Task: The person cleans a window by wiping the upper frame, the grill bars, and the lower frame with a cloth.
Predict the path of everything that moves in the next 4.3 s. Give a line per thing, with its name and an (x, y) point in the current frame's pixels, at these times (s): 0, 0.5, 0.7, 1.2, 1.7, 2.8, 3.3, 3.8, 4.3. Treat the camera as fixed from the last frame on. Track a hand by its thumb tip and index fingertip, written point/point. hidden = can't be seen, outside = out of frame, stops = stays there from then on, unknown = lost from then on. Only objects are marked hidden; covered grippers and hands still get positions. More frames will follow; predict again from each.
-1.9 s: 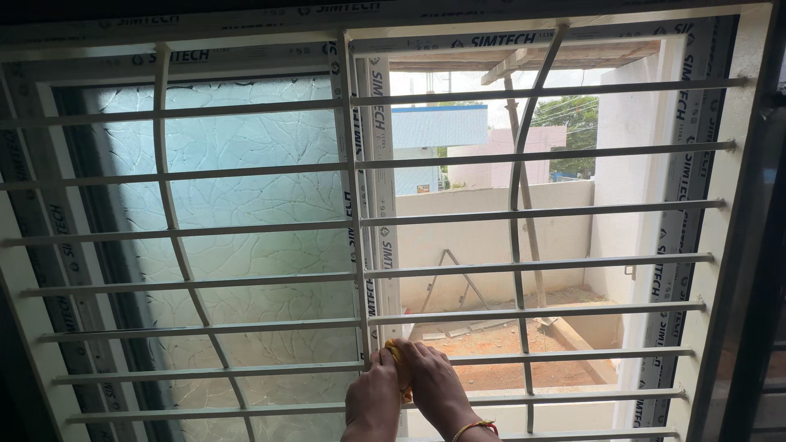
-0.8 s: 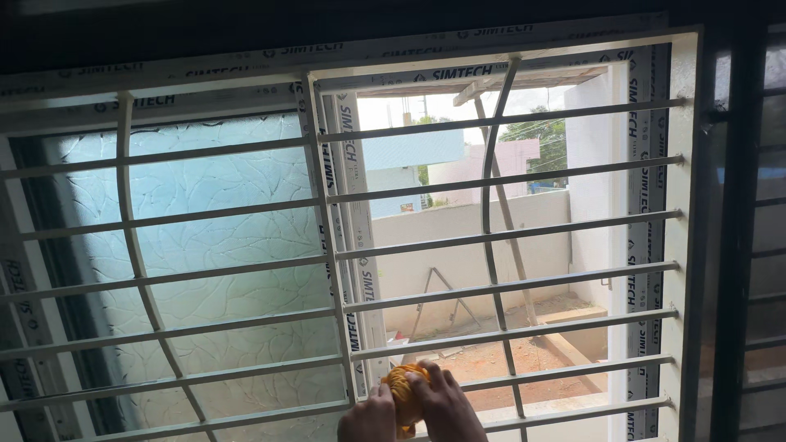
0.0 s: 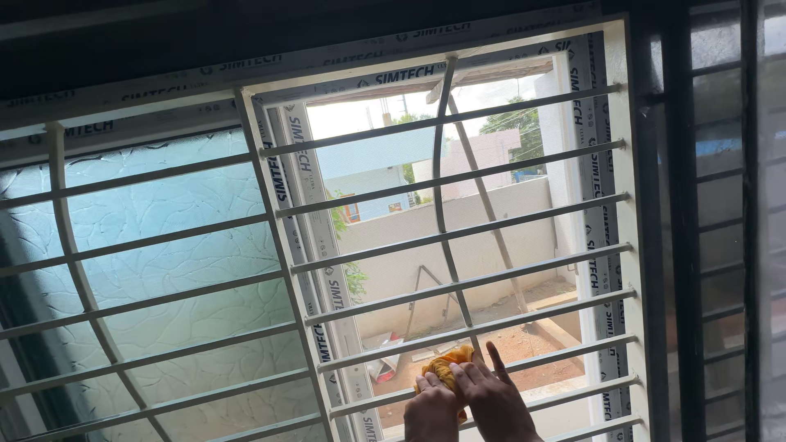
yellow-orange cloth: (447, 368) (403, 380) (354, 385) (435, 369) (399, 390) (364, 357) (334, 360) (431, 330) (357, 362)
left hand: (443, 399)/(428, 372) (398, 397)/(382, 388) (358, 403)/(340, 381) (431, 395)/(421, 372) (382, 406)/(378, 385) (353, 390)/(344, 352) (334, 383)/(323, 349) (435, 350)/(422, 324) (345, 381)/(339, 352)
right hand: (468, 383)/(455, 365) (421, 400)/(410, 368) (363, 396)/(357, 375) (460, 379)/(440, 357) (421, 396)/(406, 368) (382, 378)/(366, 351) (355, 369)/(344, 352) (454, 350)/(445, 332) (375, 380)/(370, 354)

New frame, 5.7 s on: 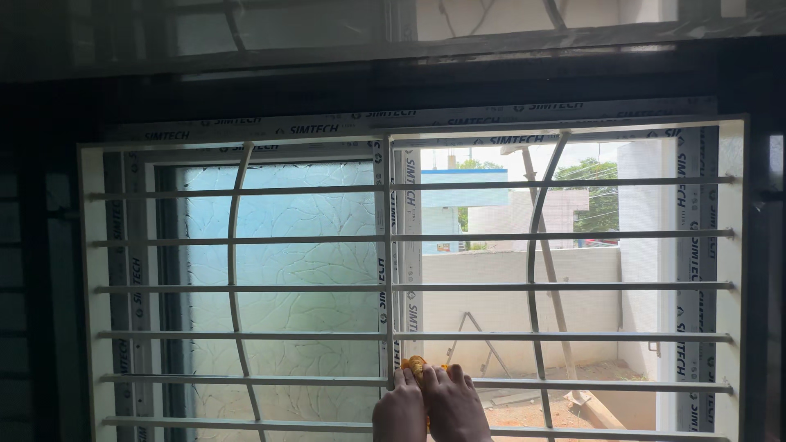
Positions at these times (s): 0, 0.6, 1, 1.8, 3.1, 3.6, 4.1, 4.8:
yellow-orange cloth: (416, 368) (411, 323) (416, 329) (501, 320) (436, 322) (494, 329) (413, 327) (471, 323)
left hand: (413, 403)/(402, 372) (407, 350)/(399, 319) (406, 345)/(399, 333) (497, 342)/(485, 322) (422, 337)/(414, 320) (479, 345)/(470, 322) (399, 352)/(400, 323) (458, 337)/(454, 325)
right hand: (431, 401)/(429, 368) (424, 352)/(425, 325) (431, 349)/(428, 332) (532, 345)/(523, 324) (459, 335)/(450, 313) (524, 349)/(510, 319) (433, 356)/(426, 317) (495, 346)/(483, 311)

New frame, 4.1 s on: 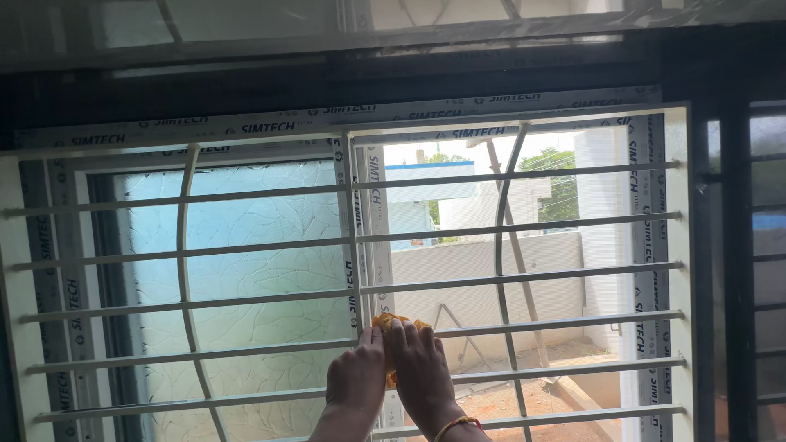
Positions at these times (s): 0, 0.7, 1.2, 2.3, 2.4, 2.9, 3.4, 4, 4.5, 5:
yellow-orange cloth: (387, 334) (443, 324) (386, 274) (452, 272) (433, 271) (383, 269) (461, 257) (389, 286) (393, 292) (396, 287)
left hand: (374, 361)/(373, 331) (431, 339)/(427, 328) (371, 293)/(366, 277) (440, 286)/(432, 276) (424, 283)/(417, 274) (375, 287)/(371, 283) (453, 274)/(443, 264) (376, 295)/(369, 276) (370, 308)/(370, 277) (372, 302)/(367, 271)
right hand: (408, 362)/(399, 323) (468, 345)/(455, 312) (400, 286)/(395, 252) (477, 293)/(462, 264) (459, 293)/(447, 269) (397, 291)/(397, 275) (481, 283)/(475, 263) (397, 300)/(400, 274) (403, 301)/(397, 265) (411, 303)/(398, 261)

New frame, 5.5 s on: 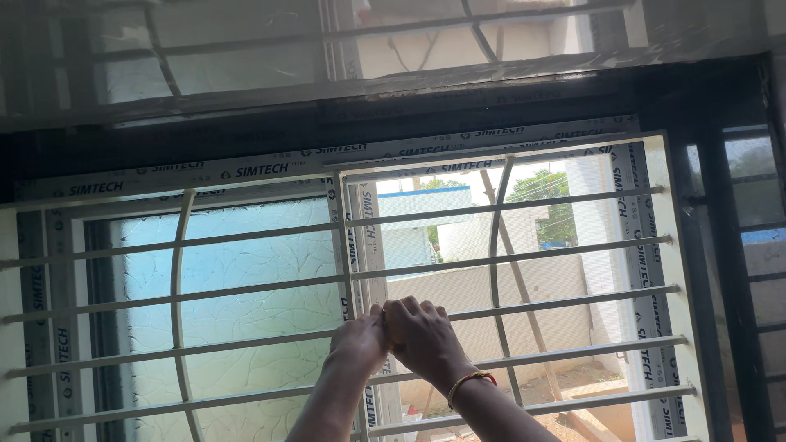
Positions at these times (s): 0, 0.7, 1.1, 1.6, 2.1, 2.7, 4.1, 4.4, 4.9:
yellow-orange cloth: (386, 327) (398, 324) (419, 303) (420, 313) (377, 248) (375, 267) (354, 251) (381, 257) (451, 257)
left hand: (381, 334)/(375, 321) (377, 352)/(373, 311) (425, 354)/(411, 312) (413, 344)/(404, 318) (370, 277)/(360, 249) (369, 278)/(363, 267) (360, 291)/(345, 247) (404, 287)/(387, 251) (448, 290)/(433, 250)
right hand: (389, 341)/(387, 308) (408, 332)/(405, 300) (435, 320)/(428, 294) (432, 335)/(424, 293) (388, 273)/(373, 240) (383, 275)/(377, 258) (388, 292)/(373, 266) (424, 275)/(406, 260) (471, 290)/(450, 248)

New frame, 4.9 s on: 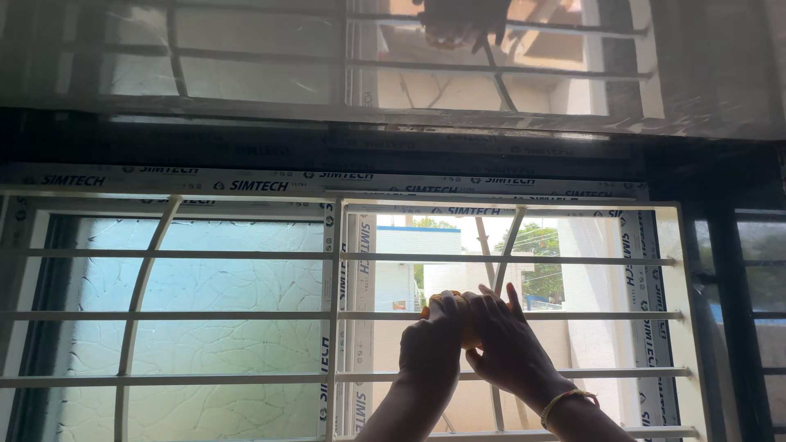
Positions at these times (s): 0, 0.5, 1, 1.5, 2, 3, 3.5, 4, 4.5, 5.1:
yellow-orange cloth: (457, 307) (365, 293) (451, 302) (359, 250) (380, 252) (415, 255) (441, 262) (359, 240) (437, 249) (387, 264)
left hand: (449, 342)/(438, 297) (355, 349)/(364, 292) (465, 348)/(460, 296) (356, 306)/(354, 247) (362, 268)/(363, 252) (437, 268)/(441, 248) (428, 282)/(424, 243) (378, 262)/(364, 245) (455, 267)/(455, 246) (386, 277)/(374, 242)
right hand: (474, 345)/(457, 298) (379, 338)/(375, 292) (474, 336)/(465, 294) (381, 307)/(373, 255) (383, 266)/(376, 254) (474, 266)/(449, 250) (447, 294)/(452, 244) (369, 279)/(372, 249) (463, 272)/(461, 239) (382, 282)/(382, 243)

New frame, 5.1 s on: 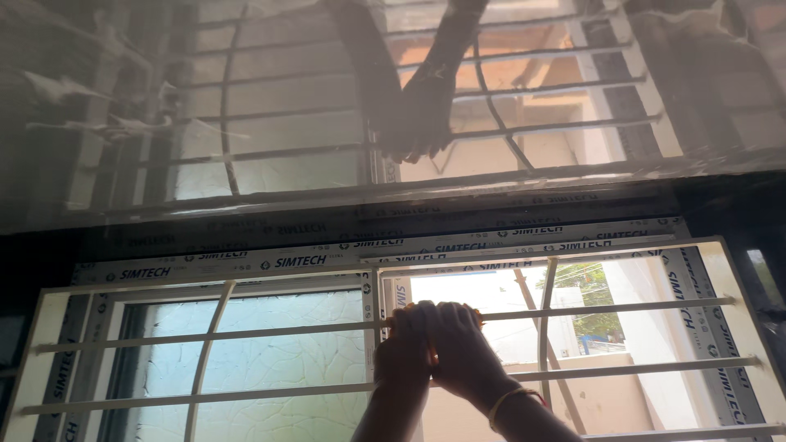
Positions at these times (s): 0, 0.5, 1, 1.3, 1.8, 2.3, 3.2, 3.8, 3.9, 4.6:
yellow-orange cloth: (427, 334) (418, 275) (399, 263) (400, 266) (469, 253) (527, 258) (400, 269) (530, 260) (558, 260) (482, 262)
left hand: (429, 346)/(413, 311) (413, 299)/(402, 245) (397, 284)/(390, 258) (393, 283)/(388, 260) (457, 278)/(444, 244) (517, 287)/(506, 244) (400, 283)/(386, 253) (517, 281)/(504, 249) (541, 284)/(530, 245) (474, 274)/(464, 250)
right hand: (423, 354)/(418, 314) (426, 293)/(418, 244) (405, 277)/(405, 252) (407, 280)/(404, 252) (461, 273)/(460, 240) (531, 278)/(524, 241) (410, 278)/(407, 257) (525, 279)/(517, 246) (552, 279)/(542, 247) (479, 278)/(475, 241)

